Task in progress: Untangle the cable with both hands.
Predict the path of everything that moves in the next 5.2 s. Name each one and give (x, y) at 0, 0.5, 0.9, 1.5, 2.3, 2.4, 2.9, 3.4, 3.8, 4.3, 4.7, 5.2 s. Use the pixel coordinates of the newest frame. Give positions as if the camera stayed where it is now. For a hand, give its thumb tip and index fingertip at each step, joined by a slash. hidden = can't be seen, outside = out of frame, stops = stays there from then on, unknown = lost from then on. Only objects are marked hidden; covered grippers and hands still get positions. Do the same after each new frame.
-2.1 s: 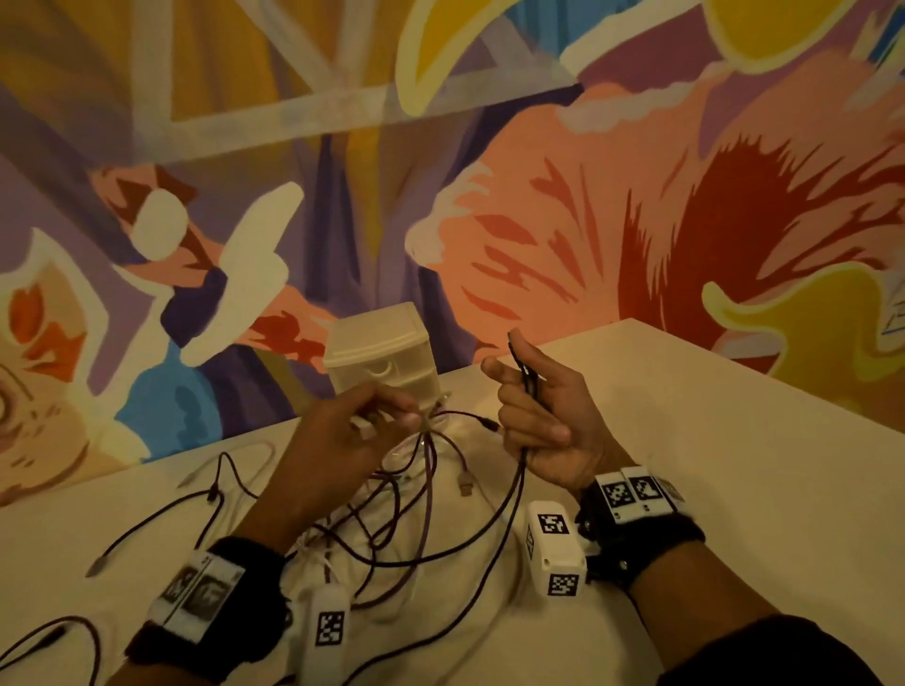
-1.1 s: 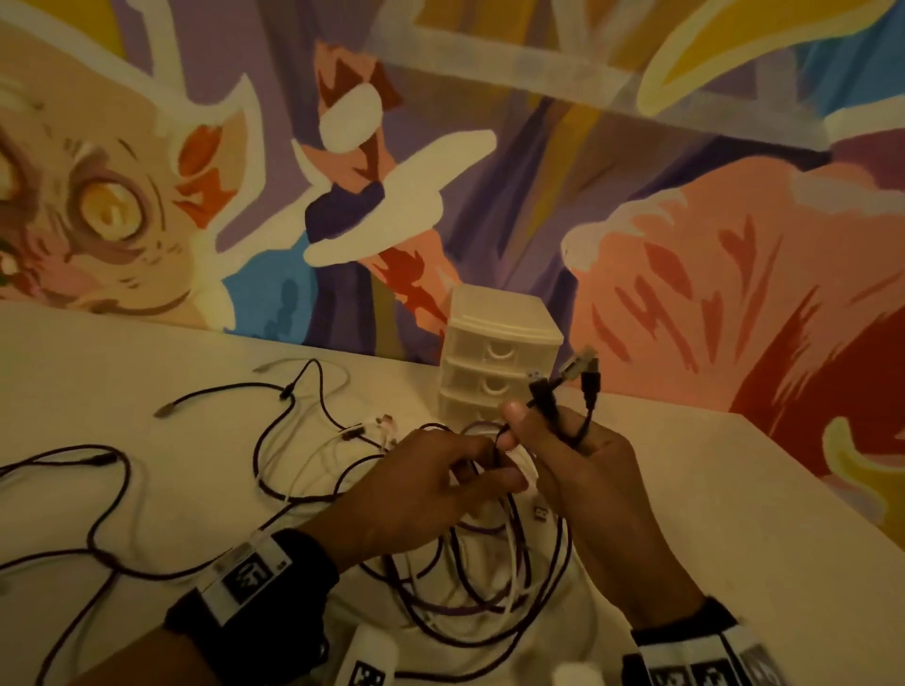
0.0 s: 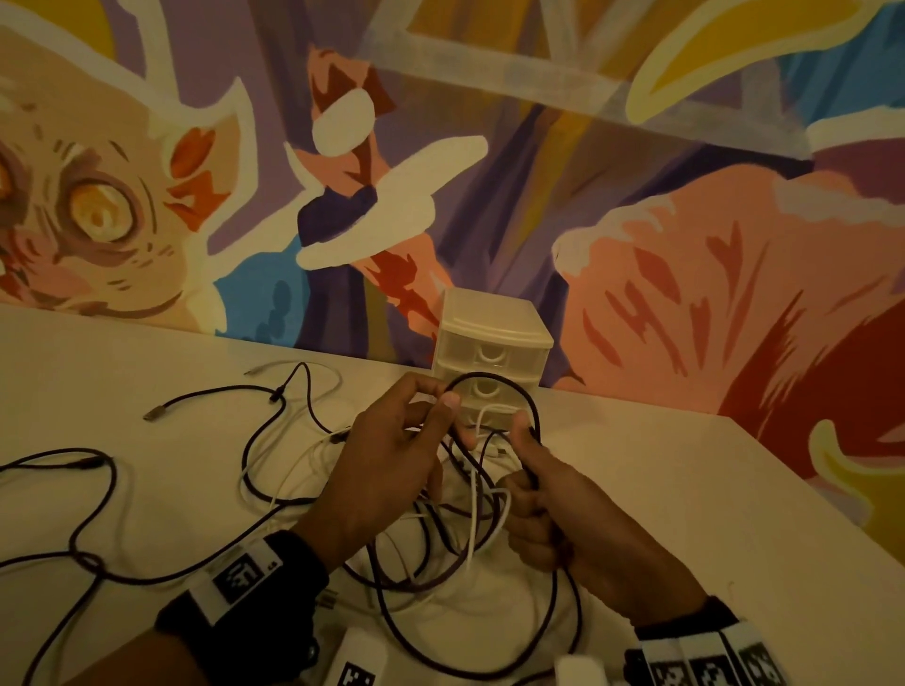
bunch of black USB cables: (530, 601) (524, 565) (522, 552) (510, 611) (545, 531) (551, 537) (516, 602) (511, 574) (539, 557) (520, 589) (536, 535) (567, 508)
purple braided USB cable: hidden hidden hidden (434, 545) (488, 447) (490, 448) (487, 448) (484, 447) (490, 453) (492, 456) (493, 457) (512, 467)
tangle of white cables: (452, 516) (454, 544) (459, 553) (435, 523) (414, 488) (419, 490) (429, 486) (421, 489) (419, 490) (424, 488) (414, 489) (414, 487)
left hand: (452, 394)/(456, 404) (511, 474)/(502, 481) (526, 529)/(515, 495) (489, 448)/(487, 452) (414, 454)/(441, 428) (411, 452)/(453, 443) (450, 479)/(434, 480) (470, 466)/(459, 456) (465, 449)/(453, 454) (465, 467)/(456, 456) (452, 467)/(443, 456) (496, 441)/(489, 393)
right hand: (513, 410)/(544, 496) (546, 398)/(547, 410) (646, 377)/(639, 396) (510, 429)/(506, 424) (653, 401)/(663, 404) (653, 397)/(670, 385) (492, 488)/(485, 494) (556, 389)/(550, 387) (584, 388)/(592, 362) (492, 452)/(488, 423) (642, 376)/(663, 360) (679, 367)/(688, 369)

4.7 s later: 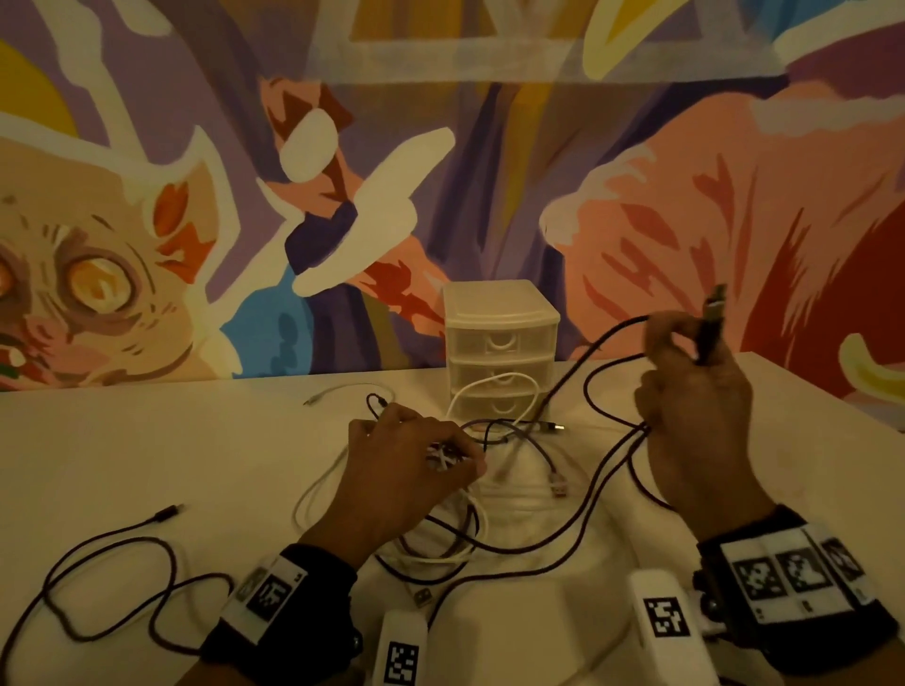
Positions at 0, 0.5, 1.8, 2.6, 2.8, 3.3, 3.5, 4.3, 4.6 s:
bunch of black USB cables: (580, 509) (604, 477) (627, 498) (612, 490) (597, 484) (535, 503) (522, 511) (544, 548) (535, 569)
purple braided USB cable: (523, 441) (545, 447) hidden hidden hidden hidden hidden hidden hidden
tangle of white cables: (452, 488) (452, 487) (488, 463) stops
left hand: (485, 459)/(473, 451) (521, 428)/(505, 382) (597, 419)/(591, 424) (571, 438)/(561, 439) (559, 411)/(544, 427) (492, 372)/(511, 356) (492, 387)/(500, 367) (494, 394)/(494, 379) (511, 405)/(505, 384)
right hand: (652, 332)/(670, 313) (688, 316)/(697, 317) (695, 381)/(712, 406) (698, 390)/(698, 401) (670, 380)/(666, 393) (597, 369)/(586, 395) (553, 392)/(544, 410) (543, 396)/(530, 412) (506, 432)/(508, 454)

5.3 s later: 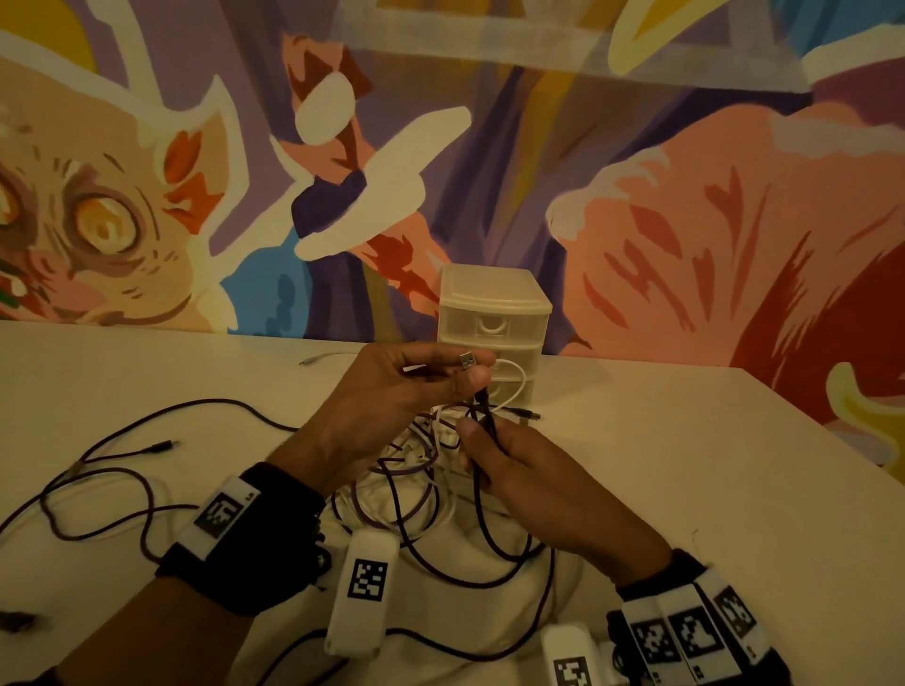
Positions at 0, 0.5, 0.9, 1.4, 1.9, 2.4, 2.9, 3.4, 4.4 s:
bunch of black USB cables: (488, 552) (489, 554) (510, 550) (546, 500) (568, 446) (520, 490) (547, 446) (529, 463) (376, 494)
left hand: (478, 372)/(489, 353) (465, 369)/(483, 359) (462, 343)/(497, 353) (551, 427)/(569, 446) (524, 368)/(472, 395) (497, 339)/(505, 349) (354, 259)/(344, 277) (282, 377)/(279, 381) (180, 461)/(105, 483)
right hand: (464, 414)/(468, 465) (463, 420)/(480, 456) (513, 370)/(542, 415) (628, 326)/(627, 371) (729, 317)/(720, 362) (516, 372)/(540, 426) (686, 336)/(727, 367) (688, 305)/(694, 362) (546, 337)/(563, 378)

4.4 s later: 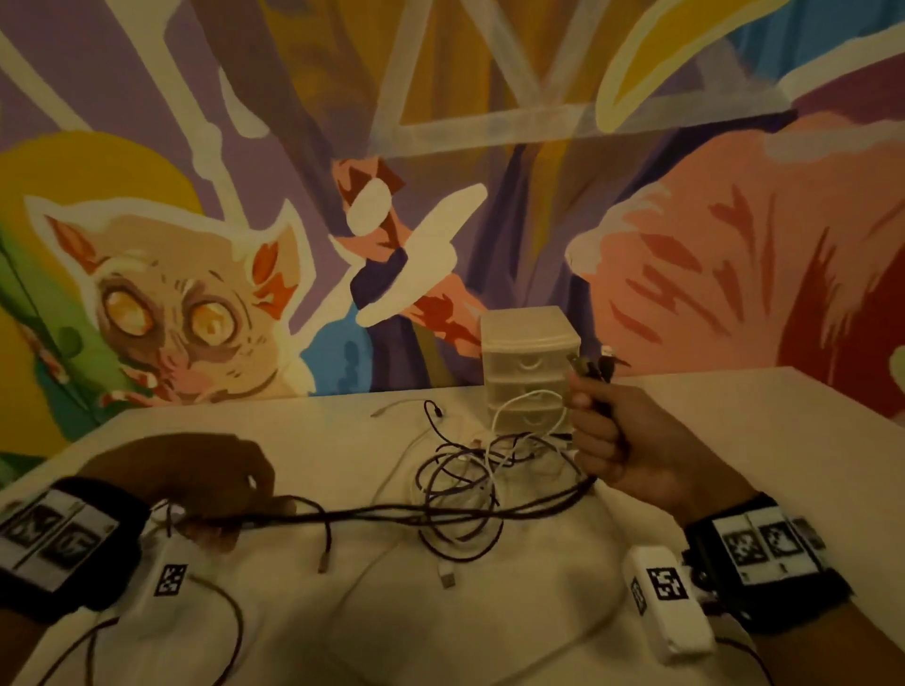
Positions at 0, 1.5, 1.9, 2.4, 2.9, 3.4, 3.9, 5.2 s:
bunch of black USB cables: (452, 515) (593, 538) (563, 554) (578, 559) (561, 530) (568, 526) (574, 541) (563, 525)
purple braided USB cable: (460, 502) (519, 409) (530, 419) (561, 394) (567, 404) (596, 382) (558, 399) (713, 397)
tangle of white cables: (467, 474) (467, 474) (491, 503) (504, 488) (499, 492) (499, 489) (502, 489) (508, 471)
left hand: (307, 502)/(256, 523) (479, 377)/(491, 374) (510, 404)/(514, 395) (518, 421)/(525, 435) (533, 453)/(529, 457) (533, 444)/(528, 447) (528, 443)/(526, 441) (542, 457)/(536, 458)
right hand: (572, 373)/(590, 406) (584, 402)/(567, 413) (543, 428)/(542, 418) (594, 401)/(594, 421) (618, 373)/(607, 382) (631, 368)/(628, 374) (603, 380)/(586, 400) (642, 356)/(627, 354)

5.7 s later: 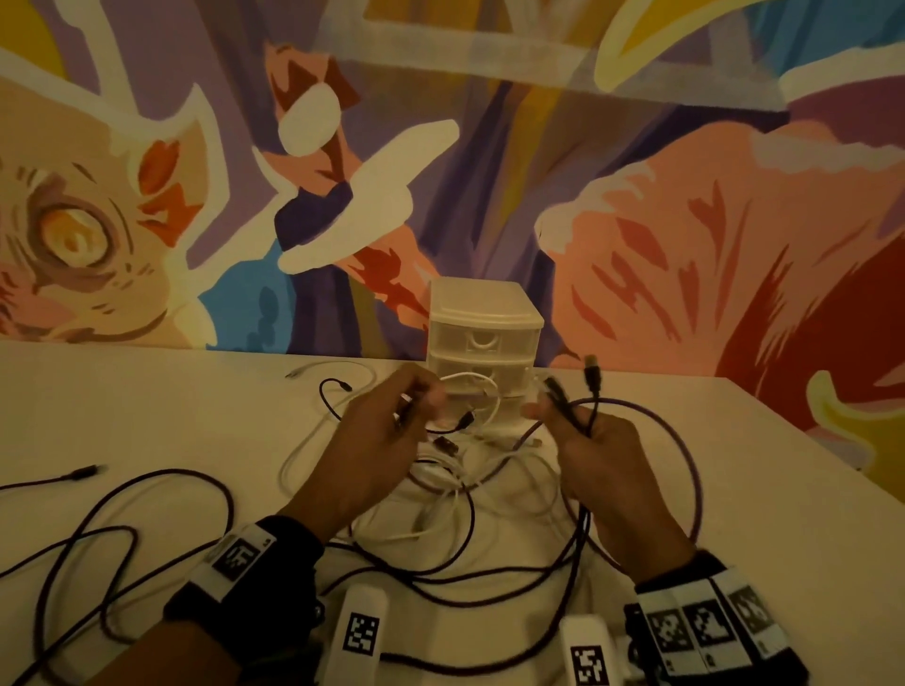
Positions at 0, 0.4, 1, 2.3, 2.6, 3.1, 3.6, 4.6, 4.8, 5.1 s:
bunch of black USB cables: (516, 580) (521, 556) (516, 542) (505, 535) (511, 546) (506, 530) (522, 522) (629, 555) (629, 543) (590, 550)
purple braided USB cable: (665, 427) (688, 420) (740, 414) (552, 371) (519, 388) (572, 352) (587, 342) (365, 462) (373, 458) (517, 531)
tangle of white cables: (445, 481) (449, 459) (463, 479) (436, 430) (437, 436) (434, 457) (435, 509) stops
left hand: (433, 390)/(440, 401) (425, 389)/(414, 331) (492, 464)/(502, 475) (465, 434)/(460, 394) (432, 401)/(449, 382) (458, 459)/(471, 422) (564, 370)/(555, 373) (651, 519)/(630, 490) (622, 488)/(612, 481) (538, 397)/(530, 399)
right hand: (546, 393)/(532, 417) (576, 374)/(557, 386) (631, 347)/(609, 348) (578, 367)/(578, 365) (558, 371)/(560, 363) (604, 353)/(611, 358) (598, 351)/(596, 355) (744, 352)/(766, 425) (751, 354)/(774, 426) (653, 365)/(680, 422)

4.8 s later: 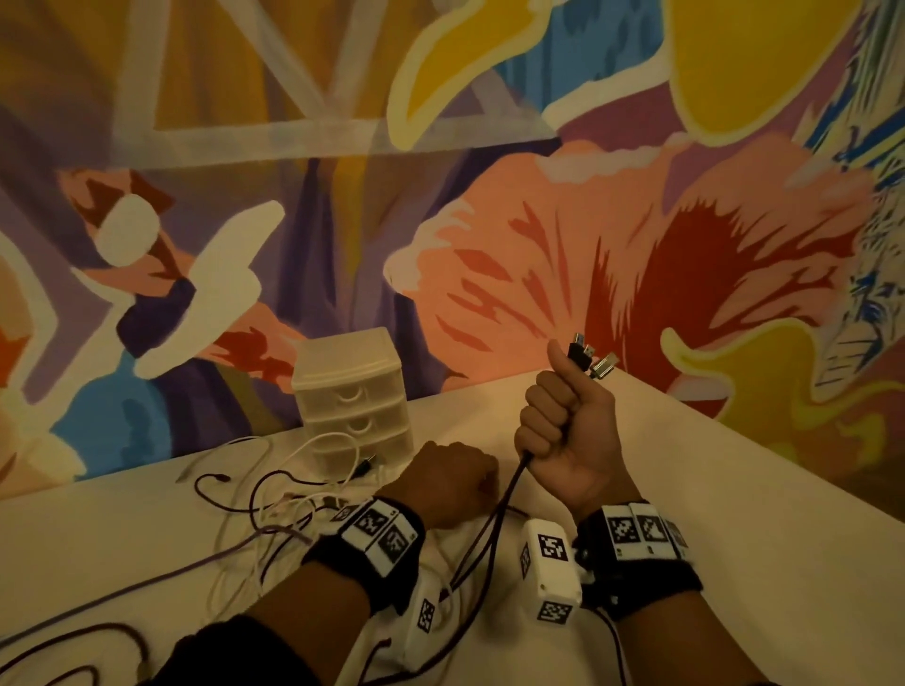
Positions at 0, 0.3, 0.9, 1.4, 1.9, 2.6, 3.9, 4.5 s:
bunch of black USB cables: (488, 545) (456, 564) (407, 587) (393, 604) (406, 613) (402, 585) (431, 533) (373, 593)
purple braided USB cable: (254, 545) (393, 569) (360, 578) (324, 675) (337, 675) (354, 660) (420, 451) (359, 475)
left hand: (496, 492)/(490, 488) (391, 438)/(385, 442) (318, 454)/(328, 472) (324, 460)/(325, 443) (356, 491)/(360, 436) (353, 409)/(359, 410) (394, 506)/(372, 485) (33, 563)/(16, 496)
right hand: (545, 353)/(572, 407) (476, 383)/(508, 424) (378, 437)/(355, 460) (331, 479)/(349, 523) (332, 543)/(350, 553) (370, 433)/(358, 474) (529, 350)/(567, 391) (567, 348)/(605, 387)

